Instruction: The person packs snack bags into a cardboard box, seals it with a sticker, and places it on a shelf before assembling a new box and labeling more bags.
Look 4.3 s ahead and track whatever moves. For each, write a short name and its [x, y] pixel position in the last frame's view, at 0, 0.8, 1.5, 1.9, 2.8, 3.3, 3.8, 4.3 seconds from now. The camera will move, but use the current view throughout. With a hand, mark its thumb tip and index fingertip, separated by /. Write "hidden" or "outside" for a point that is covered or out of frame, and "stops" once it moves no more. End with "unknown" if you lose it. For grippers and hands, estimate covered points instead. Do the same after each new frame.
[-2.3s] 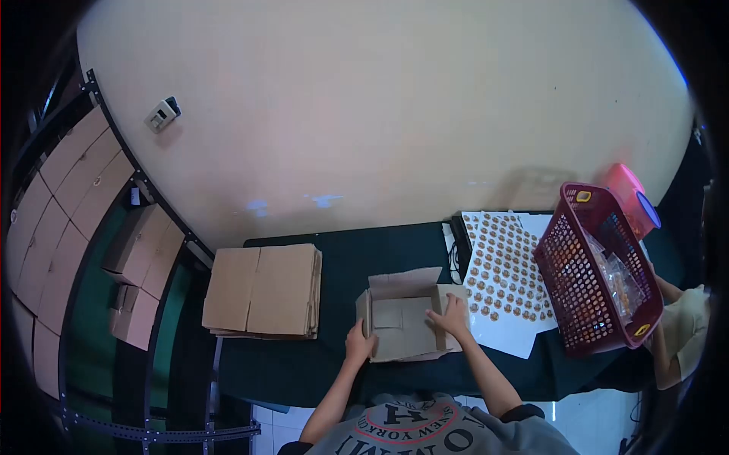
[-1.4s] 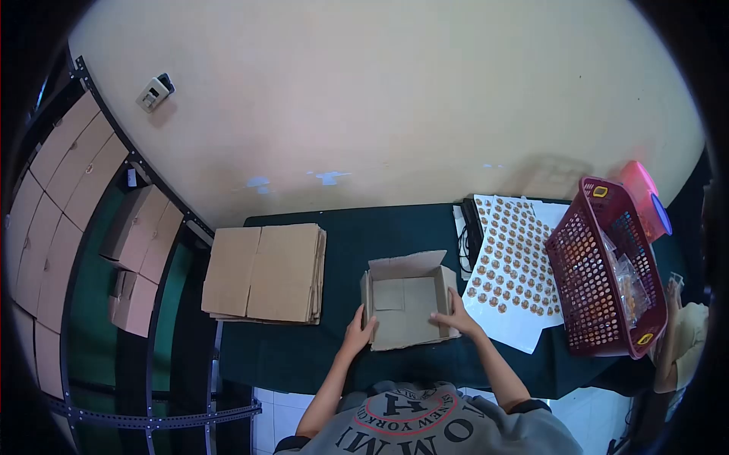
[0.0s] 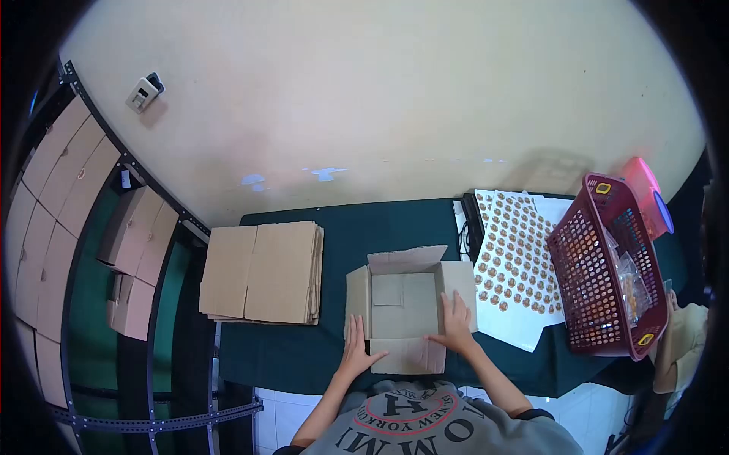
open cardboard box: [406, 307] [406, 301] [408, 300] [408, 305] [417, 308] [428, 308] stops
left hand: [388, 353]/[359, 316] [393, 345]/[384, 318] [384, 335]/[364, 309] [380, 333]/[361, 313] [385, 338]/[370, 323] [465, 345]/[446, 320] [458, 346]/[442, 319] [474, 349]/[463, 332]
right hand: [428, 337]/[445, 294] [407, 263]/[411, 264] [442, 307]/[456, 284] [437, 333]/[454, 308] [473, 346]/[478, 333] [537, 325]/[534, 326] [656, 285]/[653, 283] [616, 311]/[626, 291]

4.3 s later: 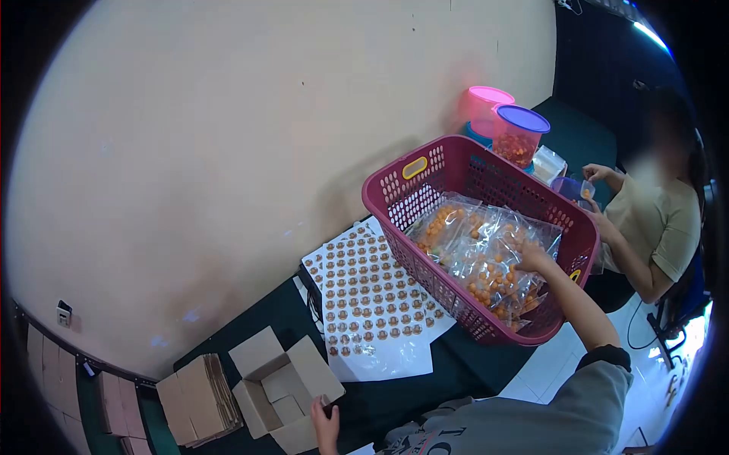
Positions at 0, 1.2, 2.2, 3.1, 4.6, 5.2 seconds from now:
clear bag of orange snacks: hidden [484, 248] [487, 266] [382, 348] [313, 404] [291, 404]
round label sticker: hidden hidden hidden hidden [375, 346] [319, 378]
left hand: [337, 408]/[321, 398] [368, 405]/[356, 392] [391, 392]/[382, 381] [383, 362]/[382, 364] [322, 407]/[314, 400] [289, 410]/[287, 399]
right hand: [513, 275]/[517, 244] [514, 282]/[523, 279] [509, 248]/[509, 251] [422, 361]/[416, 353] [373, 350]/[374, 346] [320, 376]/[320, 372]

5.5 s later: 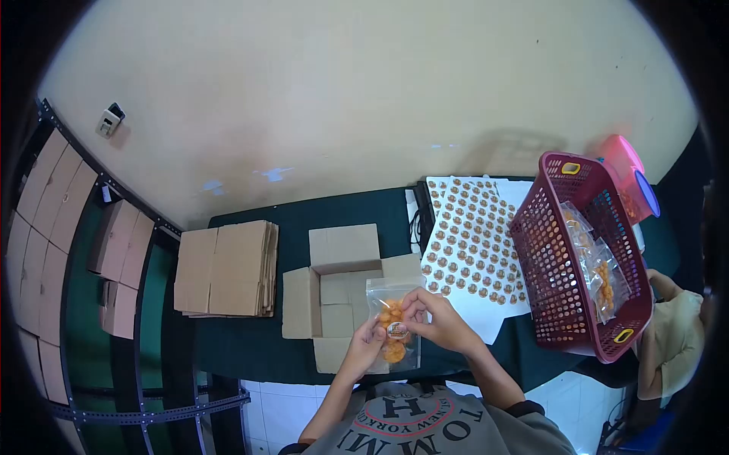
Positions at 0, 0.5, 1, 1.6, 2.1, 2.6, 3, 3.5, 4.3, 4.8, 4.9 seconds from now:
clear bag of orange snacks: [394, 324] [362, 332] [347, 342] [356, 330] [363, 323] [363, 324] [359, 324] [348, 318] [357, 315] stops
round label sticker: [396, 330] [363, 337] [350, 349] [360, 342] [369, 336] [376, 332] [362, 334] [353, 325] [361, 326] stops
left hand: [382, 327]/[384, 314] [366, 346]/[365, 323] [353, 358]/[352, 336] [354, 340]/[356, 325] [360, 331]/[363, 318] [354, 329]/[357, 316] [350, 328]/[354, 313] [350, 326]/[347, 306] [355, 325]/[356, 307] [360, 332]/[356, 305] [362, 331]/[356, 305]
right hand: [401, 328]/[405, 310] [367, 336]/[371, 320] [353, 350]/[360, 335] [362, 348]/[373, 318] [375, 343]/[391, 314] [384, 337]/[387, 330] [370, 334]/[376, 323] [360, 326]/[368, 316] [365, 327]/[387, 303] [368, 324]/[371, 305] [368, 324]/[370, 305]

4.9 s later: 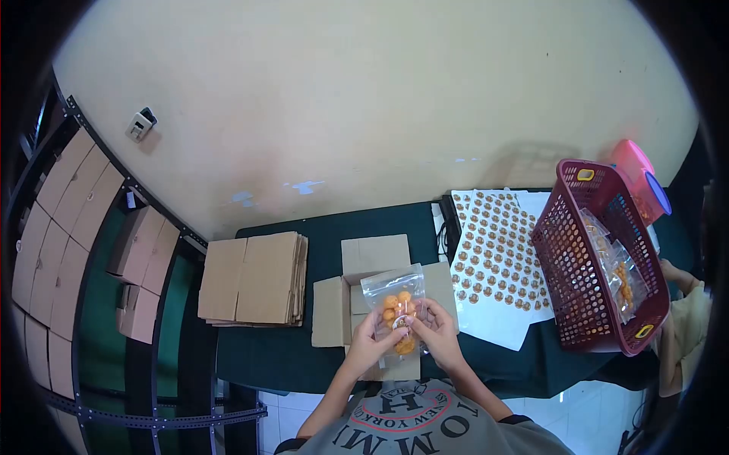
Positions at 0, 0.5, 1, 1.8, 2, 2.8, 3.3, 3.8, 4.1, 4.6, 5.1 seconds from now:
left hand: [403, 328]/[396, 305] [397, 320]/[395, 307] [400, 320]/[398, 308] [402, 327]/[395, 308] [402, 327]/[394, 308] [393, 320]/[394, 308] [399, 327]/[398, 311] [399, 323]/[398, 312] [390, 316]/[393, 312] [395, 313]/[395, 304] [405, 327]/[403, 312]

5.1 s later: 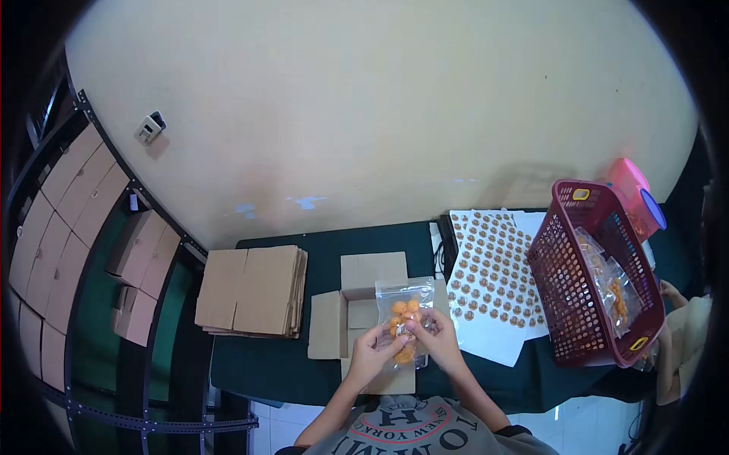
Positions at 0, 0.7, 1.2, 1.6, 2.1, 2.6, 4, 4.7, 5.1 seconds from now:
clear bag of orange snacks: [404, 323] [405, 320] [406, 320] [403, 316] [407, 318] [419, 319] [406, 315] [413, 322] [402, 322]
left hand: [403, 339]/[401, 325] [398, 321]/[402, 320] [397, 321]/[402, 319] [394, 318]/[397, 317] [402, 331]/[402, 318] [415, 337]/[412, 323] [404, 330]/[402, 318] [407, 333]/[404, 323] [400, 327]/[396, 314]
right hand: [410, 325]/[411, 312] [412, 317]/[412, 310] [412, 320]/[412, 309] [403, 333]/[408, 308] [417, 327]/[415, 310] [416, 324]/[426, 304] [414, 326]/[417, 314] [415, 322]/[413, 316] [406, 335]/[408, 319]

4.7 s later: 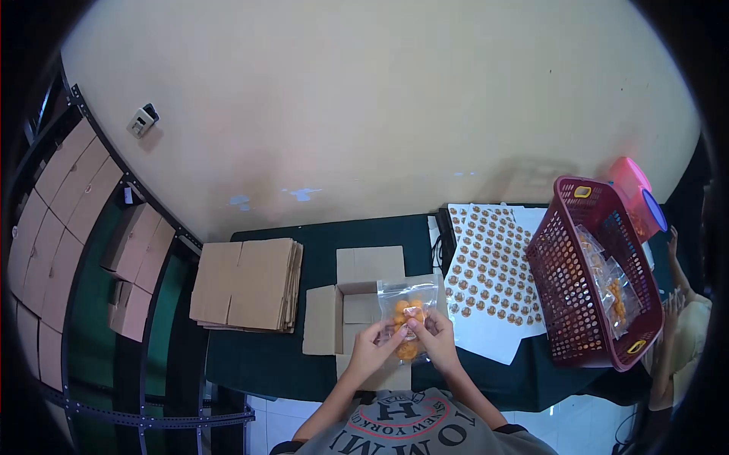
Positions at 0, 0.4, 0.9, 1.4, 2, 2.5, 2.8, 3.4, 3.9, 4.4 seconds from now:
clear bag of orange snacks: [409, 321] [398, 321] [391, 320] [387, 341] [355, 328] [364, 321] [376, 322] [332, 331] [329, 325] [317, 332]
round label sticker: [408, 330] [402, 332] [391, 336] hidden hidden hidden hidden hidden hidden hidden
left hand: [403, 332]/[400, 321] [396, 327]/[392, 313] [366, 307]/[375, 306] [385, 323]/[388, 322] [337, 300]/[343, 303] [371, 331]/[366, 310] [358, 320]/[364, 317] [331, 299]/[332, 302] [335, 330]/[323, 302] [314, 327]/[310, 309]
right hand: [411, 322]/[410, 315] [401, 335]/[404, 318] [398, 342]/[404, 317] [394, 332]/[399, 327] [374, 340]/[381, 338] [371, 339]/[366, 323] [386, 322]/[390, 298] [339, 325]/[351, 324] [333, 325]/[326, 314] [315, 308]/[289, 279]

